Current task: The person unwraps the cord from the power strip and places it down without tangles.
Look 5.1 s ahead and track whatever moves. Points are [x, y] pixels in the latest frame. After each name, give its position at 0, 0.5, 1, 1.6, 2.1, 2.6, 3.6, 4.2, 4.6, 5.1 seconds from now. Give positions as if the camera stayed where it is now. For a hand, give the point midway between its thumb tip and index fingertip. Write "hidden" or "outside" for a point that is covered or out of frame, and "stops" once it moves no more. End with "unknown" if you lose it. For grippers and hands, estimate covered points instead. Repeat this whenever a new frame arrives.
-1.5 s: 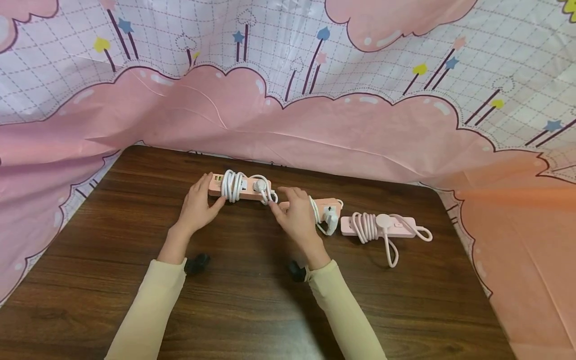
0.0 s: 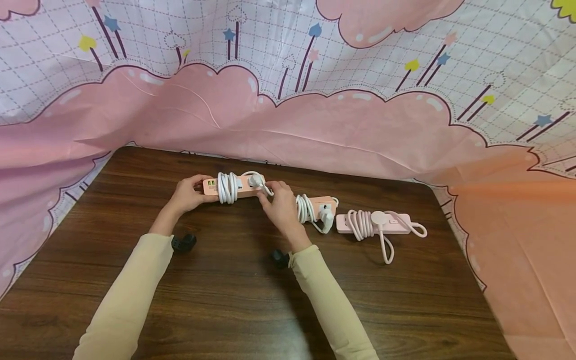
peach power strip with white cord: [234, 187] [230, 192] [237, 195] [268, 210] [283, 218] [289, 226] [290, 229] [291, 228] [290, 228] [289, 223]
left hand: [221, 189] [216, 190] [219, 196] [247, 209] [261, 219] [266, 225] [267, 226] [268, 226] [268, 227] [266, 223]
right hand: [267, 189] [271, 187] [273, 189] [297, 200] [308, 213] [312, 226] [315, 230] [317, 231] [317, 227] [317, 222]

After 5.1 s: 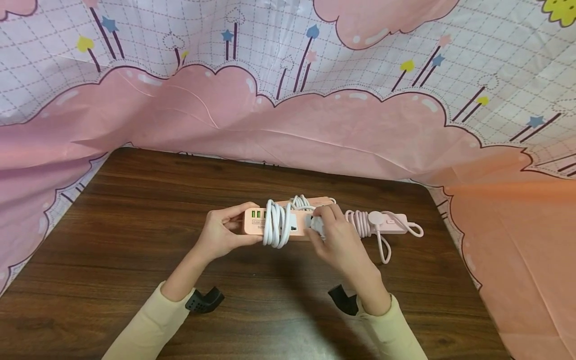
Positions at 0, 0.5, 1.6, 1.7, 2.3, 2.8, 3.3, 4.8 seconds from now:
peach power strip with white cord: [287, 223] [292, 224] [281, 211] [281, 210] [286, 219] [295, 232] [297, 238] [290, 214]
left hand: [264, 223] [267, 224] [251, 212] [251, 212] [262, 218] [269, 227] [271, 230] [267, 212]
right hand: [315, 221] [321, 223] [337, 230] [336, 233] [321, 256] [318, 235] [309, 222] [347, 249]

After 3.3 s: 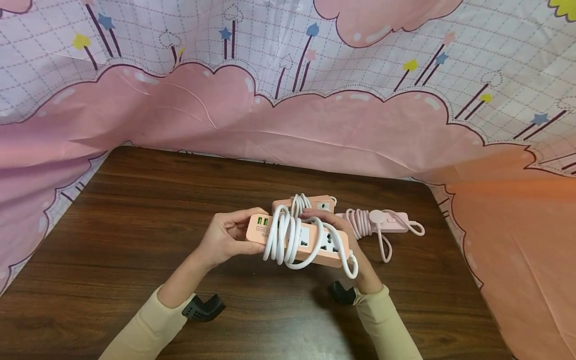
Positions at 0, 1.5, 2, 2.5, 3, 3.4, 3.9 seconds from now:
peach power strip with white cord: [297, 239] [290, 214] [289, 221] [286, 215] [281, 202] [279, 197] [280, 197]
left hand: [271, 231] [266, 213] [267, 219] [262, 212] [254, 202] [253, 196] [255, 195]
right hand: [309, 223] [347, 250] [373, 227] [391, 245] [388, 268] [386, 301] [373, 310]

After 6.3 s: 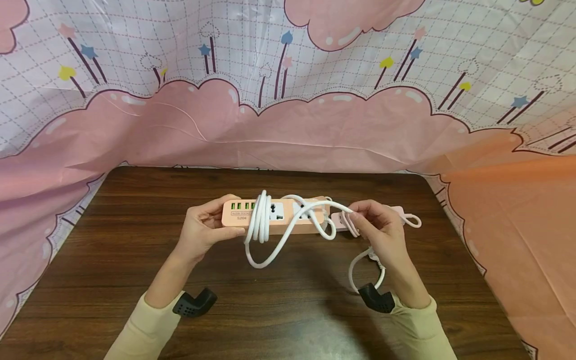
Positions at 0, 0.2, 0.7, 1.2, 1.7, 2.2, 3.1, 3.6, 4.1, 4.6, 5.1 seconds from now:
peach power strip with white cord: [274, 216] [268, 208] [267, 209] [268, 218] [259, 215] [251, 202] [234, 182] [243, 185] [245, 186] stops
left hand: [248, 216] [243, 210] [241, 210] [244, 217] [237, 216] [228, 204] [211, 188] [218, 188] [219, 189] stops
right hand: [352, 213] [353, 230] [355, 213] [405, 187] [465, 201] [497, 219] [462, 250] [437, 274] [430, 282] [424, 288] [401, 258]

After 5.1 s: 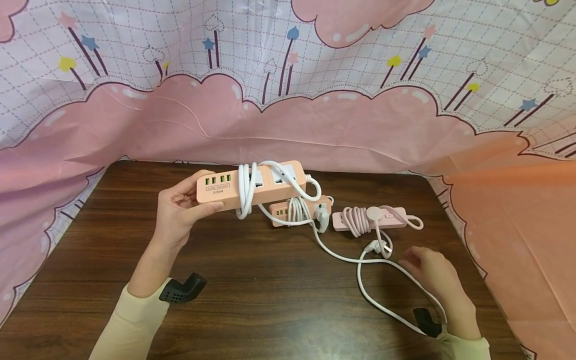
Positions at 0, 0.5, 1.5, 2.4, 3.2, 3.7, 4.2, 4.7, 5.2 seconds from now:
peach power strip with white cord: [251, 186] [252, 187] [254, 193] [253, 191] [256, 200] [256, 203] [245, 189] [240, 183] [241, 183]
left hand: [225, 190] [224, 191] [227, 197] [228, 195] [229, 201] [232, 204] [222, 193] [215, 188] [215, 187]
right hand: [402, 260] [351, 230] [306, 216] [343, 227] [342, 195] [382, 193] [391, 240] [383, 282] [388, 299]

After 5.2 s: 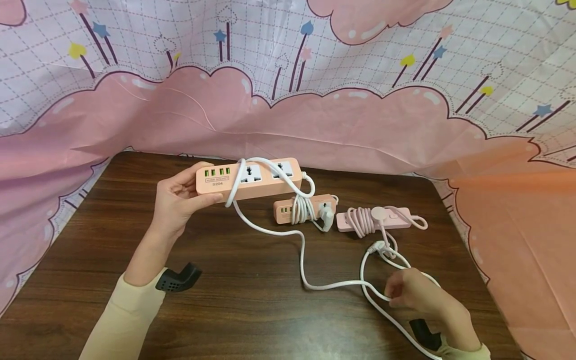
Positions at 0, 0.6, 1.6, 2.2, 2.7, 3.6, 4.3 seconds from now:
peach power strip with white cord: [248, 179] [252, 181] [258, 184] [258, 189] [261, 196] [236, 185] [180, 210]
left hand: [223, 182] [226, 183] [232, 186] [232, 192] [236, 197] [210, 187] [157, 212]
right hand: [392, 300] [396, 308] [315, 236] [315, 216] [356, 201] [366, 212] [405, 223]

